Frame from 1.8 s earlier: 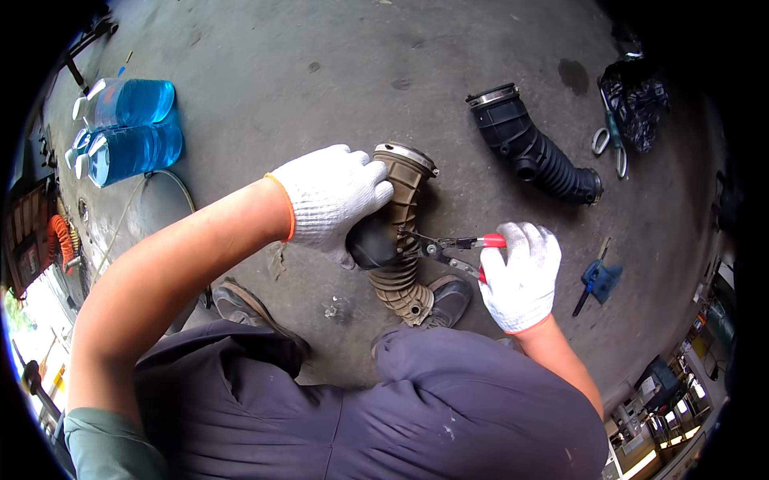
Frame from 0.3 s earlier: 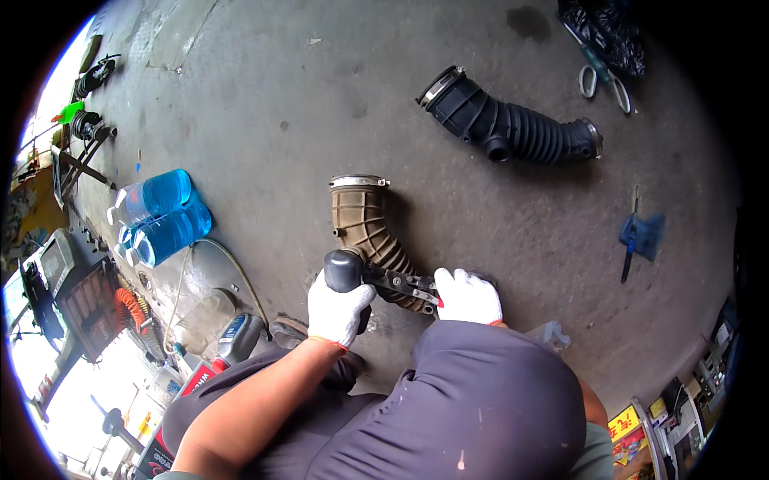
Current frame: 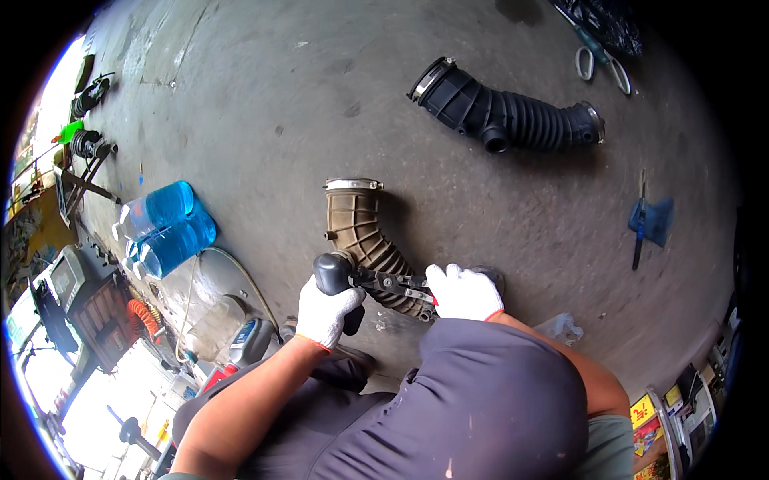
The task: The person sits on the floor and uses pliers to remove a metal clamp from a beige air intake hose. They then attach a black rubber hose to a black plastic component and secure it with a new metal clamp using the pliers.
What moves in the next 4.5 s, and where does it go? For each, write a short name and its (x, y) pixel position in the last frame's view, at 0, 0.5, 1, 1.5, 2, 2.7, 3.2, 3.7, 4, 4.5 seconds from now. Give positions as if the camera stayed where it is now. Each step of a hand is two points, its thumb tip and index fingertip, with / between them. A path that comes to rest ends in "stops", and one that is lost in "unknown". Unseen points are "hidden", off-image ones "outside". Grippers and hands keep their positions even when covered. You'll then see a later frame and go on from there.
beige ribbed air intake hose: (364, 246) (363, 247) (355, 253) (337, 238) (355, 253) (344, 248) (349, 237) (351, 222) (342, 214) (338, 227)
black plastic resonator box: (335, 281) (325, 276) (309, 269) (303, 252) (334, 298) (337, 314) (334, 302) (332, 257) (315, 237) (313, 221)
red-handled hose clamp pliers: (404, 286) (401, 284) (385, 271) (380, 252) (407, 274) (418, 284) (415, 274) (410, 253) (383, 233) (372, 217)
metal spring hose clamp: (351, 266) (344, 265) (330, 257) (339, 266) (350, 277) (352, 290) (350, 269) (349, 234) (338, 234) hidden
left hand: (361, 293)/(350, 272) (342, 295)/(339, 278) (323, 286)/(323, 274) (316, 280)/(307, 244) (337, 312)/(332, 274) (322, 315)/(317, 289) (335, 314)/(318, 277) (340, 279)/(321, 246) (317, 259)/(309, 223) (317, 246)/(307, 217)
right hand: (436, 291)/(439, 277) (430, 288)/(431, 272) (420, 273)/(419, 260) (421, 253)/(420, 243) (446, 250)/(444, 238) (465, 255)/(459, 240) (452, 260)/(448, 238) (445, 251)/(442, 239) (420, 226)/(422, 220) (407, 213)/(409, 203)

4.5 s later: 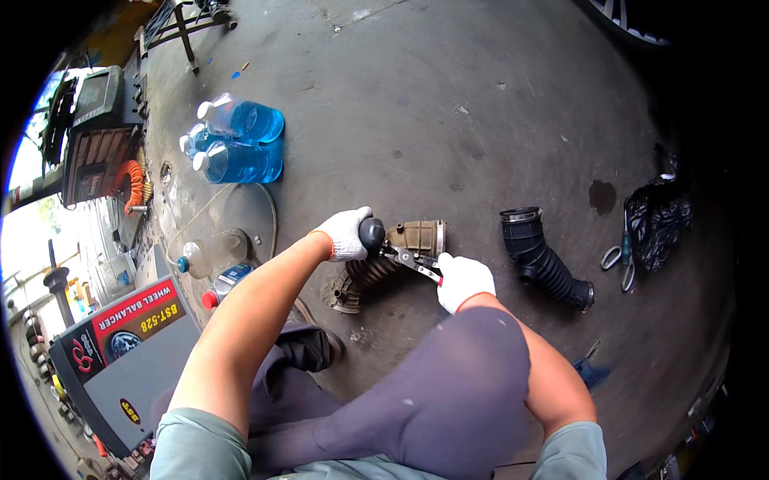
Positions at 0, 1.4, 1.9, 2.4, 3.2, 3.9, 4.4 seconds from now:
beige ribbed air intake hose: (387, 252) (422, 183) stops
black plastic resonator box: (371, 234) (388, 185) stops
red-handled hose clamp pliers: (417, 263) (448, 202) (444, 202) stops
left hand: (363, 254)/(367, 227) (392, 195)/(388, 193) (391, 197)/(393, 187) (388, 191)/(387, 171) (383, 187)/(383, 177) (388, 191)/(391, 190) (390, 192)/(385, 183)
right hand: (443, 277)/(446, 271) (477, 216)/(479, 212) (472, 215)/(475, 212) (473, 213)/(478, 210) stops

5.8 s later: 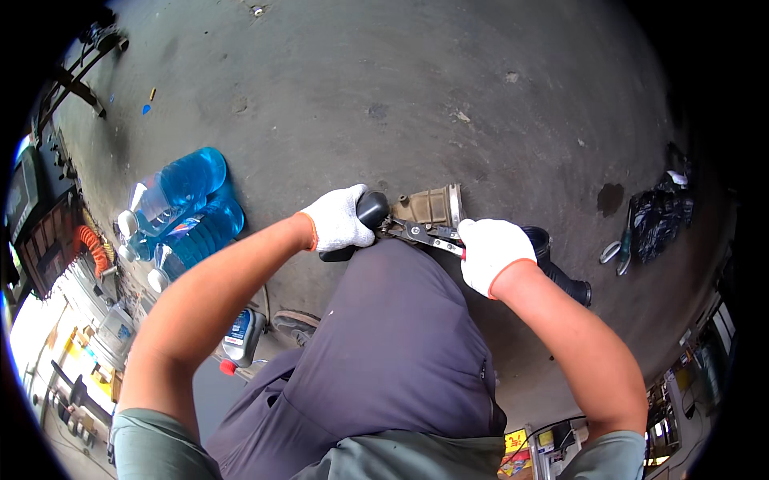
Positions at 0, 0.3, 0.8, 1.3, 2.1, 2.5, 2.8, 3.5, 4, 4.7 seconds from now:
black plastic resonator box: (367, 216) (369, 212) (368, 225) (362, 216) (361, 200) (340, 58) (324, 91) (248, 234) (312, 220) (480, 287)
red-handled hose clamp pliers: (431, 236) (433, 235) (441, 236) (448, 233) (450, 228) (446, 233) (444, 228) (444, 208) (465, 232) (540, 351)
metal spring hose clamp: hidden hidden hidden hidden (410, 212) (399, 213) (397, 209) (397, 189) (408, 174) (559, 314)
left hand: (371, 238)/(371, 208) (374, 230)/(352, 204) (335, 225)/(352, 228) (365, 225)/(348, 211) (365, 199)/(350, 197) (344, 33)/(345, 58) (300, 86)/(325, 95) (215, 217)/(263, 207) (278, 212)/(319, 193) (497, 276)/(469, 243)
right hand: (469, 252)/(473, 244) (475, 247)/(477, 242) (478, 250)/(482, 241) (482, 253)/(488, 242) (485, 254)/(491, 245) (484, 249)/(489, 242) (481, 248)/(487, 239) (478, 216)/(478, 205) (492, 248)/(498, 236) (518, 353)/(521, 352)

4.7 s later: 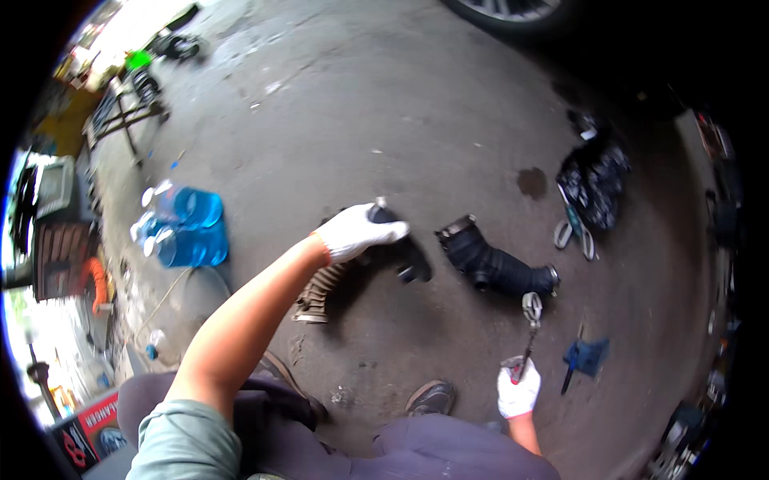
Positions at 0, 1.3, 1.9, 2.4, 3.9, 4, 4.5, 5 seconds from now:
black ribbed rubber intake hose: (493, 266) (495, 276) (481, 282) (483, 284) (468, 285) (468, 288) (485, 229) (463, 233)
black plastic resonator box: (398, 246) (430, 343) (430, 343) (430, 343) (422, 352) (429, 354) (553, 345) (547, 341)
red-handled hose clamp pliers: (526, 350) (532, 338) (506, 346) (508, 348) (530, 384) stops
metal spring hose clamp: (531, 305) (469, 283) (457, 299) (471, 308) (472, 317) (474, 320) (520, 306) (514, 302)
left hand: (408, 229)/(390, 231) (474, 319)/(473, 276) (459, 323)/(459, 282) (461, 324)/(461, 284) (465, 320)/(458, 309) (467, 321)/(465, 315) (505, 330)/(510, 282) (495, 340)/(497, 266)
right hand: (505, 368)/(508, 365) (486, 339)/(492, 332) (479, 349)/(486, 340) (471, 355)/(497, 326) (432, 364)/(438, 346) (432, 368)/(438, 346) (561, 359)/(533, 330) (535, 371)/(536, 314)

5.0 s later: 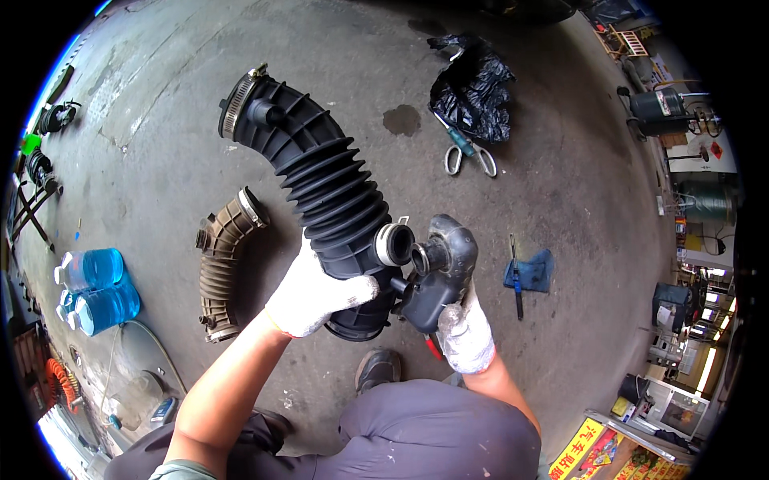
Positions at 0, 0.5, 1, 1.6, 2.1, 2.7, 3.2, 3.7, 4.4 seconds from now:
black ribbed rubber intake hose: (330, 192) (326, 196) (333, 214) (336, 215) (350, 247) (349, 249) (319, 249) stops
black plastic resonator box: (441, 274) (436, 271) (416, 272) (412, 278) (389, 320) (341, 307) (270, 280) (271, 272) (267, 280)
red-handled hose clamp pliers: (430, 343) (430, 343) (430, 343) (430, 343) (430, 343) (430, 343) (430, 343) (438, 320) (409, 329)
metal spring hose clamp: (393, 244) (392, 249) (377, 260) (379, 259) (369, 291) (325, 281) (290, 272) stops
left hand: (381, 291)/(364, 212) (375, 292)/(333, 202) (369, 298)/(333, 234) (371, 297)/(330, 238) (352, 310)/(357, 265) (359, 330)/(326, 268) (286, 286)/(269, 251) (294, 271)/(279, 246) (285, 253)/(278, 243)
right hand: (447, 312)/(437, 249) (396, 320)/(464, 236) (396, 311)/(439, 240) (384, 318)/(436, 237) (385, 319)/(391, 273) (348, 285)/(340, 280) (405, 311)/(416, 271) (447, 347)/(455, 330) (419, 345)/(436, 336)

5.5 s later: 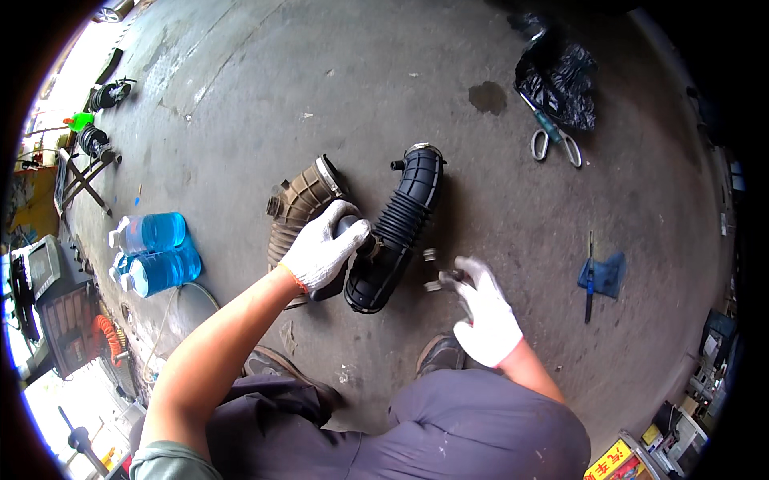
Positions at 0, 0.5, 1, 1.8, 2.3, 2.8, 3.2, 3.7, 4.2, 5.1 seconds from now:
black ribbed rubber intake hose: (400, 222) (404, 225) (410, 225) (414, 228) (414, 227) (422, 229) (420, 226) (422, 231) (422, 229) (416, 230)
black plastic resonator box: (342, 245) (350, 245) (356, 244) (375, 248) (384, 246) (387, 255) (382, 271) (382, 271) (382, 270) (361, 267)
red-handled hose clamp pliers: (454, 281) (421, 288) (425, 291) (438, 298) (432, 299) (451, 292) (454, 283) (463, 286) (456, 289) (472, 297)
metal spring hose clamp: (374, 246) (382, 247) (391, 248) (410, 251) (419, 254) (428, 258) (414, 256) (418, 260) (417, 259) (399, 253)
left hand: (365, 228)/(358, 221) (375, 226)/(361, 221) (385, 229)/(368, 221) (402, 242)/(379, 230) (413, 243)/(381, 234) (415, 257)/(387, 248) (402, 281)/(400, 251) (407, 281)/(399, 254) (406, 279)/(400, 252) (388, 240)/(377, 229)
right hand: (458, 324)/(449, 288) (432, 290)/(439, 256) (439, 293)/(445, 259) (454, 300)/(459, 273) (449, 296)/(458, 264) (462, 318)/(473, 273) (444, 309)/(453, 268) (459, 303)/(468, 271) (461, 318)/(470, 272) (449, 305)/(444, 263)

